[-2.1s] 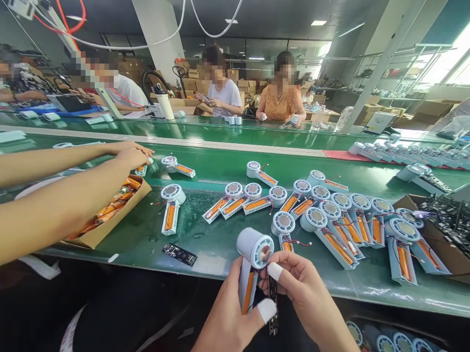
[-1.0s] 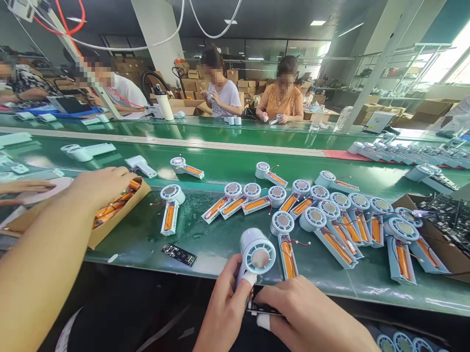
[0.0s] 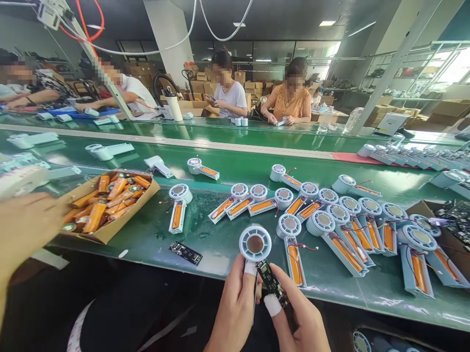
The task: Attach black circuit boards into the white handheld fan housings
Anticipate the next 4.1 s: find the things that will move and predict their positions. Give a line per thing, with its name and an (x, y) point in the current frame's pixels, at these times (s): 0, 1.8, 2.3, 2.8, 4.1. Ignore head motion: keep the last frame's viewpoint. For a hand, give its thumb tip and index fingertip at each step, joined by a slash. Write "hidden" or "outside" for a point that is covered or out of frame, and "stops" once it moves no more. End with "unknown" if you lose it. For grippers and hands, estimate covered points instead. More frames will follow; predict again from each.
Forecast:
white handheld fan housing: (253, 256) hidden hidden (249, 230) (249, 230)
black circuit board: (272, 284) hidden hidden (241, 251) (241, 251)
black circuit board: hidden hidden hidden (310, 280) (266, 268)
right hand: (274, 297)/(269, 269) (468, 233)/outside outside (328, 290)/(313, 287) (291, 262)/(286, 264)

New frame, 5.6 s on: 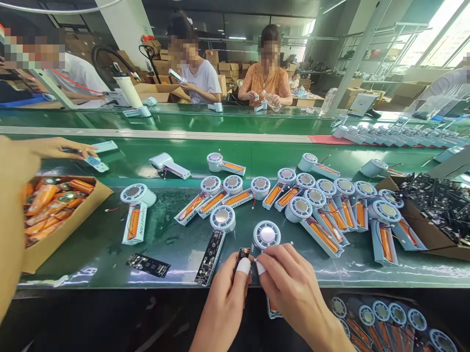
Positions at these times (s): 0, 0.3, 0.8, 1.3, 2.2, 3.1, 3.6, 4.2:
black circuit board: (243, 263) (248, 267) (240, 263) (241, 270) (247, 274) (251, 278) (251, 274) (253, 272)
left hand: (252, 260)/(254, 270) (253, 265)/(260, 271) (255, 257)/(255, 270) (251, 264)/(256, 265) (241, 284)/(254, 288) (244, 282)/(257, 298) (245, 279)/(260, 291) (245, 275)/(258, 285)
right hand: (268, 263)/(256, 268) (267, 258)/(259, 265) (265, 265)/(255, 264) (266, 260)/(261, 266) (260, 268)/(257, 284) (261, 272)/(262, 279) (261, 268)/(263, 278) (265, 269)/(264, 272)

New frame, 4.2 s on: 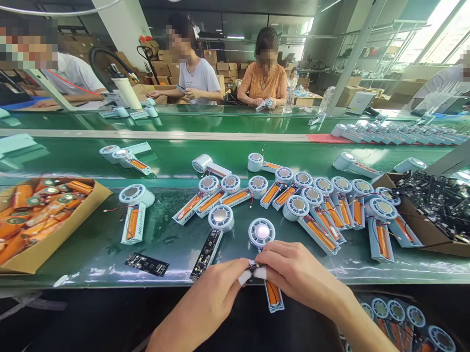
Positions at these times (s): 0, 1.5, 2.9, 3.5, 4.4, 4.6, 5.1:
black circuit board: (250, 270) (235, 267) (232, 272) (236, 272) (236, 265) (236, 265) (241, 271)
left hand: (242, 273)/(254, 283) (246, 263)/(249, 257) (241, 272)/(250, 258) (241, 271)/(249, 255) (232, 276)/(256, 256) (230, 278)/(255, 259) (232, 284)/(260, 267)
right hand: (261, 266)/(261, 270) (259, 262)/(253, 268) (262, 256)/(253, 259) (262, 260)/(251, 257) (294, 272)/(267, 270) (283, 265)/(268, 274) (262, 261)/(259, 266)

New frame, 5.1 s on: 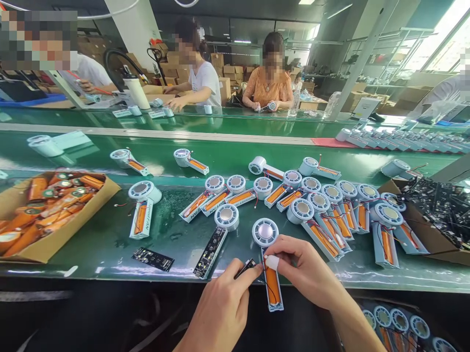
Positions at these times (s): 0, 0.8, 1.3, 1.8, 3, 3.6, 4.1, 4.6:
left hand: (237, 281)/(264, 266) (242, 278)/(255, 262) stops
right hand: (267, 259)/(264, 265) (269, 267)/(261, 270) (268, 269)/(261, 273) (265, 265)/(258, 271) stops

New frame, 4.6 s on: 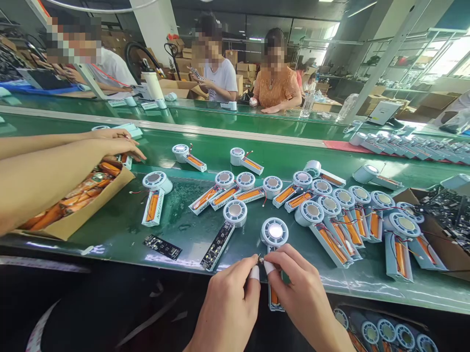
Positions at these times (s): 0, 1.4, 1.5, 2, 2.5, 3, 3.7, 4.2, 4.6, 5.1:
white handheld fan housing: (275, 248) (275, 248) (275, 248) (275, 248) (275, 248) (275, 248) (275, 248) (278, 262) (269, 252) (269, 249)
black circuit board: (259, 263) hidden hidden hidden hidden hidden (290, 299) (308, 305) (307, 283) (278, 293)
left hand: (248, 270)/(262, 259) (251, 280)/(268, 257) (250, 279)/(268, 256) (253, 274)/(264, 255) (246, 273)/(265, 255) (245, 276)/(272, 265) (249, 270)/(262, 255) (295, 275)/(298, 280) (274, 254)/(274, 244) (267, 253)/(269, 249)
right hand: (274, 262)/(264, 267) (276, 261)/(269, 262) (275, 261)/(269, 262) (275, 264)/(265, 262) (273, 259)/(263, 261) (269, 261)/(262, 255) (279, 266)/(273, 260) (300, 287)/(293, 283) (293, 265)/(292, 248) (278, 308)/(270, 295)

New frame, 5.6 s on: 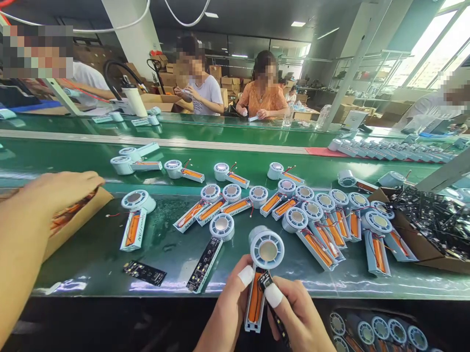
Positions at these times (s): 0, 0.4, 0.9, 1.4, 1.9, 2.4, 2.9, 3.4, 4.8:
white handheld fan housing: (217, 239) (217, 239) (217, 239) (217, 239) (217, 239) (217, 239) (213, 245) (205, 256) (221, 239)
black circuit board: (204, 264) (204, 264) (204, 264) (204, 264) (204, 264) (204, 264) (206, 262) (196, 276) (210, 260)
white handheld fan housing: (262, 266) (267, 263) (261, 259) (255, 255) (252, 251) (267, 239) (265, 240) (264, 240) hidden
black circuit board: (274, 306) (280, 308) (269, 291) (265, 277) (258, 271) (272, 258) (270, 252) (268, 248) hidden
left hand: (253, 266)/(269, 262) (265, 276)/(262, 254) unknown
right hand: (267, 287)/(270, 326) (277, 281)/(274, 311) (265, 306)/(271, 271) (270, 295)/(267, 262) (272, 299)/(270, 257) (274, 279)/(277, 244) unknown

